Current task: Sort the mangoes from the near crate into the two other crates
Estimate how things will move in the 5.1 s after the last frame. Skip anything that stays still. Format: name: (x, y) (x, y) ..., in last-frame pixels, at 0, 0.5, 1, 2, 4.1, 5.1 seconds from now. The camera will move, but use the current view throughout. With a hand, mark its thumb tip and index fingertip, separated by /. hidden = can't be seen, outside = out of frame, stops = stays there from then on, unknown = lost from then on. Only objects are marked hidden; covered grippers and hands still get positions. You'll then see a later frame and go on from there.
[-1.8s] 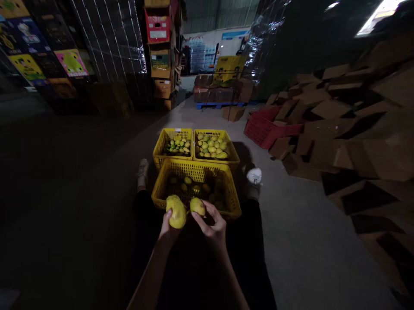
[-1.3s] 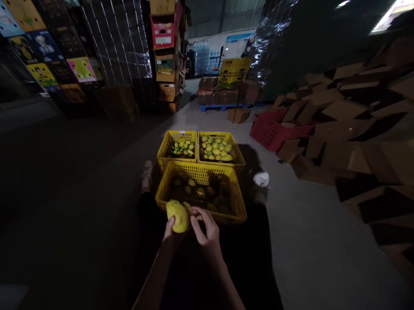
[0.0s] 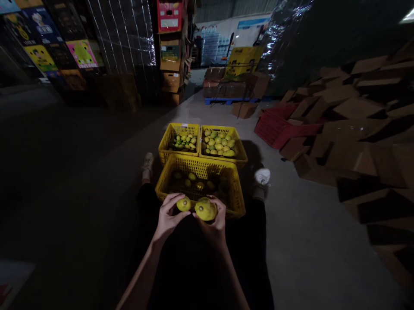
large yellow mango: (205, 209) (204, 206) (204, 207) (203, 211) (218, 139) (218, 139)
left hand: (189, 212)/(185, 197) (182, 199)/(188, 199) (180, 193)/(188, 201) (176, 197)/(185, 197) (168, 226)/(168, 224) (166, 227)/(170, 225)
right hand: (197, 212)/(210, 202) (213, 200)/(197, 203) (212, 199)/(199, 201) (210, 200)/(198, 201) (229, 161)/(223, 159) (209, 193)/(210, 191)

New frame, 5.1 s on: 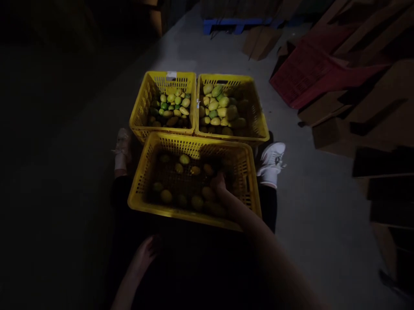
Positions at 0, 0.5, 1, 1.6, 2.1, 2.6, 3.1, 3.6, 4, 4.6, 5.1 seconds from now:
large yellow-green mango: hidden hidden (217, 184) (204, 283) outside (181, 306) (185, 309) (192, 301) outside (183, 294) (190, 289)
small dark green mango: hidden hidden hidden (177, 296) outside (132, 303) outside (151, 309) outside (155, 284) (160, 294)
left hand: (151, 238)/(155, 235) (150, 239)/(155, 236) (156, 234)/(161, 234) outside/(181, 281) outside/(154, 288) outside/(142, 280) outside/(154, 300) outside/(159, 283) outside/(163, 295) (139, 284)/(162, 275) outside/(158, 270)

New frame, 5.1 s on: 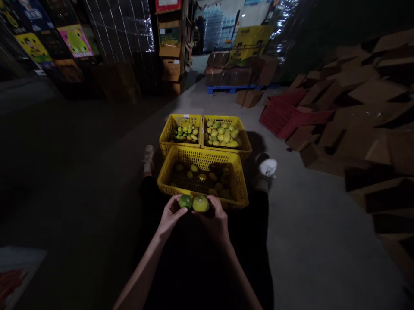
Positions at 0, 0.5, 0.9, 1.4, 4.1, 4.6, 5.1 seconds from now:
large yellow-green mango: (201, 204) (199, 204) (198, 203) (202, 194) hidden hidden hidden
small dark green mango: (186, 201) (185, 205) (184, 203) (183, 190) hidden hidden hidden
left hand: (187, 207)/(184, 196) (179, 196)/(189, 210) (180, 198)/(182, 198) (179, 185)/(186, 187) unknown

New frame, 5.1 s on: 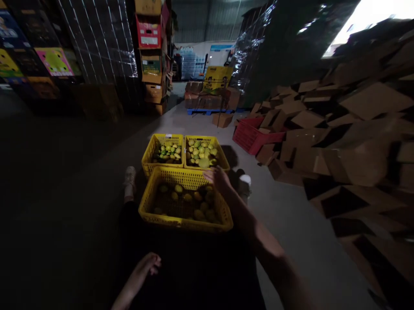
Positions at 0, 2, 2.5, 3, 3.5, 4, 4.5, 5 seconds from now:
large yellow mango: hidden (223, 203) (205, 210) (207, 213) (207, 213) (207, 213) (205, 207) (194, 220)
round green mango: hidden hidden hidden hidden hidden hidden (173, 199) (166, 216)
left hand: (157, 256)/(161, 265) (174, 213)/(173, 217) (175, 219)/(171, 219) unknown

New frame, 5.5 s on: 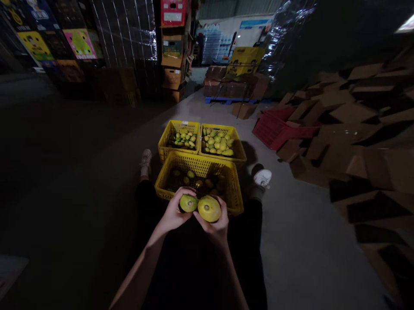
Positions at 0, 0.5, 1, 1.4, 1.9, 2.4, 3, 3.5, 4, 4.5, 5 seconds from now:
large yellow mango: (209, 208) (208, 208) (203, 209) (202, 209) (198, 187) (200, 195) (204, 201) (198, 202) (200, 200) (200, 199) (203, 195)
round green mango: (188, 203) (188, 203) (186, 206) (186, 203) (183, 180) (180, 183) (176, 195) (173, 191) (177, 194) (179, 193) (182, 190)
left hand: (193, 210)/(195, 197) (194, 213)/(194, 192) (180, 192)/(190, 209) (182, 192)/(188, 206) (181, 172)/(185, 180) (179, 184)/(180, 179) (170, 183)/(181, 192) (177, 191)/(176, 188) (183, 204)/(177, 186) (173, 193)/(177, 188) (178, 190)/(181, 187)
right hand: (197, 210)/(210, 197) (197, 212)/(210, 197) (211, 202)/(196, 199) (208, 201)/(198, 205) (206, 179)/(194, 182) (206, 189)/(199, 185) (213, 193)/(200, 195) (191, 205)/(200, 192) (192, 209)/(206, 192) (210, 201)/(204, 194) (211, 193)/(201, 189)

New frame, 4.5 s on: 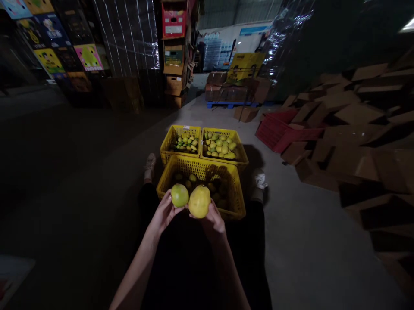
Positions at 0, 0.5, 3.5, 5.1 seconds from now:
large yellow mango: (199, 201) (202, 198) (218, 183) (213, 146)
left hand: (173, 196)/(177, 191) (178, 192)/(181, 189) (179, 210)/(183, 199) (180, 195)/(179, 193)
right hand: (209, 203)/(204, 197) (210, 195)/(201, 191) (220, 170)/(217, 168) (210, 200)/(210, 204)

